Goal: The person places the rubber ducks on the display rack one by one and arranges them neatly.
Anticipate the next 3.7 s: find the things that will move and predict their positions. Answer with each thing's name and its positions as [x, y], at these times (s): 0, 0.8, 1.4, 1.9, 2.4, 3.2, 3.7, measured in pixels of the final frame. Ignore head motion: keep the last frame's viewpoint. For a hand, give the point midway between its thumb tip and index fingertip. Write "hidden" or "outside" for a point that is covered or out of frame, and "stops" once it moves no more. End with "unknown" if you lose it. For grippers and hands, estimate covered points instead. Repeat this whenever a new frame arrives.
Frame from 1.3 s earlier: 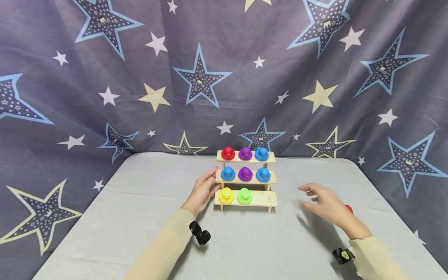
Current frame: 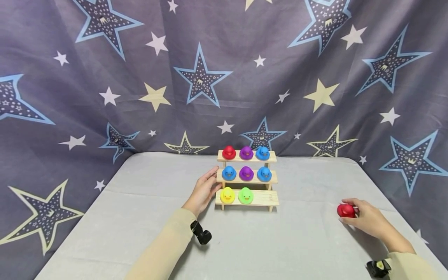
red rubber duck: [346, 211] [346, 209] [347, 203] [329, 201] [300, 199] [272, 199] [268, 198]
right hand: [335, 209] [336, 208] [336, 203] [318, 201] [291, 199] [264, 200] [261, 199]

